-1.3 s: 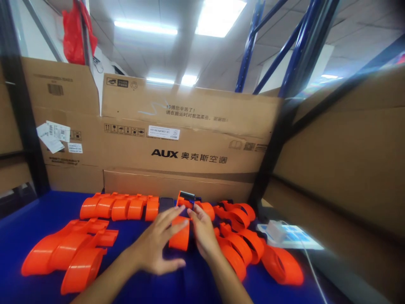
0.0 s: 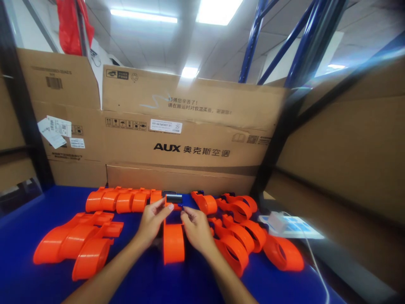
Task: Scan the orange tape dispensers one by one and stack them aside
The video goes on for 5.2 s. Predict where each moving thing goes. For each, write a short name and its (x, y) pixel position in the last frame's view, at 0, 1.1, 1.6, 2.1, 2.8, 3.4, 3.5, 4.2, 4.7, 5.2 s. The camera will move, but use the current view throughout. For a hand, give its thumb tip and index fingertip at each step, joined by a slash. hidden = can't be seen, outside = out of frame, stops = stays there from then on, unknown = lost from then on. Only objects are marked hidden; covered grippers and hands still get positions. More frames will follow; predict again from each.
orange tape dispenser: (173, 237) (162, 233) (160, 233) (159, 234) (168, 254) (168, 252) (171, 251) (172, 249) (167, 247) (169, 255)
left hand: (174, 205)/(175, 200) (163, 199)/(162, 204) unknown
right hand: (182, 211)/(184, 222) (178, 210)/(177, 218) (155, 238)/(152, 232) (177, 211)/(175, 204) (179, 219)/(177, 205) (177, 217)/(175, 204) (178, 217)/(176, 204) (182, 221)/(175, 206) (180, 220)/(174, 205) (179, 219)/(177, 213)

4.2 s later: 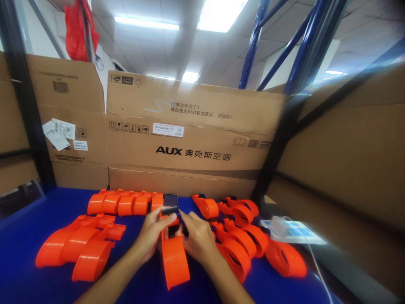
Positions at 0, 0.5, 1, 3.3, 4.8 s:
orange tape dispenser: (174, 253) (169, 251) (172, 259) hidden (164, 246)
right hand: (184, 224)/(177, 209) (182, 224)/(176, 208) (181, 223)/(179, 216) (186, 222)/(180, 220) (188, 208)/(188, 210)

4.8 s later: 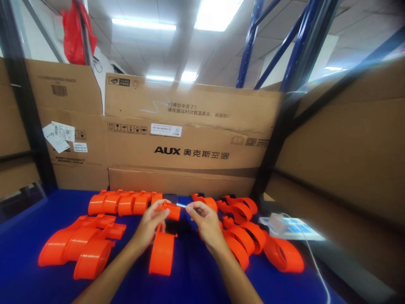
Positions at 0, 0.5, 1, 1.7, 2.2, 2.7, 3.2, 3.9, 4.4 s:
orange tape dispenser: (163, 244) (144, 226) (149, 228) (189, 201) (188, 200) (185, 208) stops
orange tape dispenser: (208, 203) (208, 203) (208, 203) (208, 203) (208, 203) (208, 203) (205, 202) (202, 202) (197, 188)
left hand: (169, 209)/(170, 202) (148, 191)/(160, 194) (149, 193)/(151, 192) (147, 195)/(150, 193) (153, 198)/(156, 198) (156, 200)/(158, 200) (157, 200)/(159, 201) (160, 202)/(163, 203) (163, 204)/(164, 196)
right hand: (187, 207)/(187, 209) (183, 212)/(183, 213) (176, 218)/(172, 212) (192, 204)/(196, 192) (189, 207)/(194, 198) (190, 206)/(194, 202) (194, 201)/(198, 197) (206, 197)/(208, 193) (197, 185)/(205, 181)

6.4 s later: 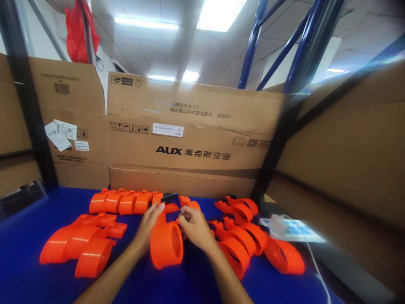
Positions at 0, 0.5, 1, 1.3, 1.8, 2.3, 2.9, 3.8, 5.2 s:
orange tape dispenser: (166, 239) (146, 227) (163, 240) (168, 247) (169, 252) (161, 245) (167, 246) (166, 252) (158, 251)
left hand: (163, 204)/(163, 205) (147, 194)/(153, 203) (161, 202)/(161, 206) (168, 208)/(167, 208) (169, 209)/(170, 217) (164, 203)/(168, 215) (170, 209)/(171, 210) (170, 208)/(172, 212) (165, 206)/(166, 213)
right hand: (180, 215)/(181, 221) (183, 225)/(181, 223) (179, 214)/(177, 210) (178, 215)/(177, 200) (179, 218)/(175, 216) (177, 217)/(174, 206) (180, 221)/(173, 207) (178, 218)/(175, 206) (189, 217)/(183, 211)

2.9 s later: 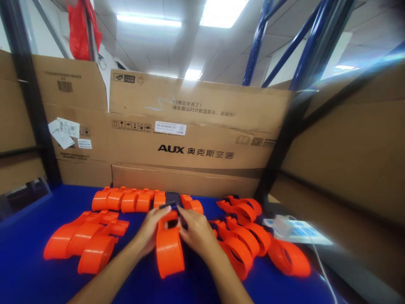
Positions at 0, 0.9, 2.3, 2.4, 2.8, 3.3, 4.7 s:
orange tape dispenser: (169, 245) (168, 251) (159, 249) (160, 250) (159, 251) (149, 239) (160, 251)
left hand: (172, 208)/(173, 209) (172, 207)/(174, 211) (167, 204)/(168, 212) (169, 206)/(170, 212) (167, 204)/(169, 213) (153, 194)/(158, 213) (169, 205)/(171, 209)
right hand: (182, 220)/(175, 206) (180, 217)/(177, 205) (191, 216)/(185, 210) (188, 211)/(183, 203) (181, 214)/(176, 205) (184, 218)/(180, 213) (180, 205)/(176, 201)

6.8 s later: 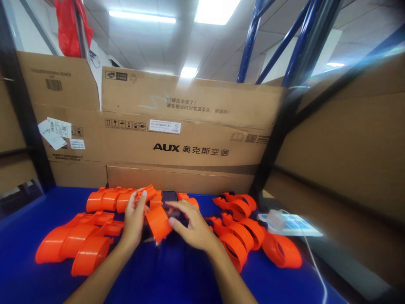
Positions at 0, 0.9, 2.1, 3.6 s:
orange tape dispenser: (156, 218) (204, 191) (201, 201) (201, 201)
orange tape dispenser: (232, 251) (232, 251) hidden (169, 239)
left hand: (146, 194)/(146, 192) (150, 196)/(155, 194) (156, 199)/(159, 200) (162, 203)/(164, 197)
right hand: (169, 221)/(165, 204) (205, 192)/(211, 190) unknown

